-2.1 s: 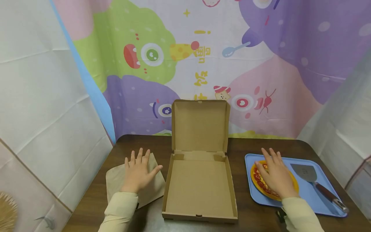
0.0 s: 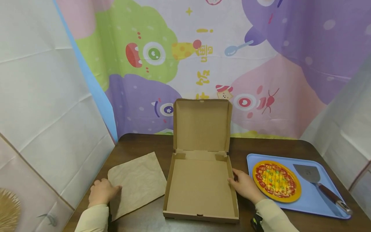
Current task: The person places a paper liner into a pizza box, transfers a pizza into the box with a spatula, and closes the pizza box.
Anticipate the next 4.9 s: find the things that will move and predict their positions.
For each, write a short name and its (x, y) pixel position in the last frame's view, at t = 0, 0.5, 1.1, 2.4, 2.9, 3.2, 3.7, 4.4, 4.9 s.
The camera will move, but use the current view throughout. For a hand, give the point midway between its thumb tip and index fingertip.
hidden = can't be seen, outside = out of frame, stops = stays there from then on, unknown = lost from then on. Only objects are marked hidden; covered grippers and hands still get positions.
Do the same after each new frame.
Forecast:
brown paper liner: (137, 182) (136, 183) (135, 184) (136, 177) (133, 169) (130, 165) (139, 163) (162, 167) (174, 173)
left hand: (116, 182) (116, 185) (110, 186) (112, 180) (108, 176) (107, 173) (116, 169) (137, 169) (147, 169)

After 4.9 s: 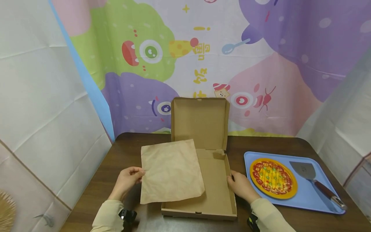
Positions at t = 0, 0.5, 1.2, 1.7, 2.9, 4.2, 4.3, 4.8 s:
brown paper liner: (172, 171) (180, 173) (190, 174) (195, 176) (198, 181) (200, 184) stops
left hand: (145, 168) (154, 167) (164, 165) (169, 166) (172, 168) (174, 171) stops

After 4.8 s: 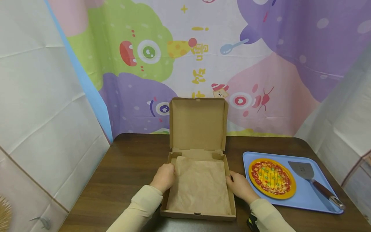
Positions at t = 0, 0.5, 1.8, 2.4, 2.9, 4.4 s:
left hand: (172, 173) (171, 174) (181, 162) (192, 158) (206, 158) (257, 177)
right hand: (222, 173) (222, 173) (221, 173) (223, 170) (238, 159) (301, 167)

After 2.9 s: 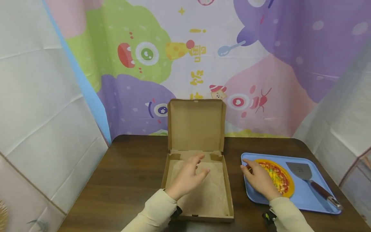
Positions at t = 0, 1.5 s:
left hand: (204, 159) (255, 177)
right hand: (236, 160) (299, 167)

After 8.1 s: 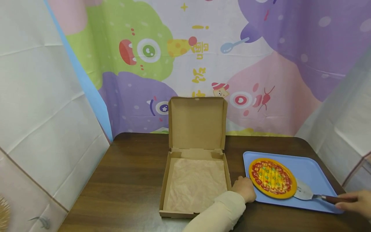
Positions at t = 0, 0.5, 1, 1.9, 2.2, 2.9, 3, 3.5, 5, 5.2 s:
round toy pizza: hidden (273, 178) (270, 177) (269, 176) (269, 176) (269, 175) (269, 175) (268, 175) stops
metal spatula with wooden handle: hidden (313, 194) (307, 193) (304, 192) (303, 191) (297, 189) (296, 188) (295, 189) (292, 188) (291, 188)

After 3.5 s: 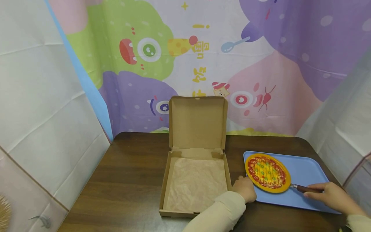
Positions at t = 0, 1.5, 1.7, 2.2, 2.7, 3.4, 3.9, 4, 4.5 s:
round toy pizza: (268, 173) (266, 170) (267, 170) (269, 169) (272, 166) (272, 157) (272, 154) (271, 153) (264, 150)
metal spatula with wooden handle: (294, 186) (291, 185) (290, 186) (293, 186) (296, 182) (297, 174) (296, 170) (295, 169) (289, 166)
left hand: (246, 187) (246, 187) (245, 187) (245, 187) (245, 187) (247, 190) (252, 181) (254, 181) (243, 167)
right hand: (297, 186) (293, 187) (293, 187) (296, 187) (299, 184) (301, 176) (300, 173) (299, 172) (292, 169)

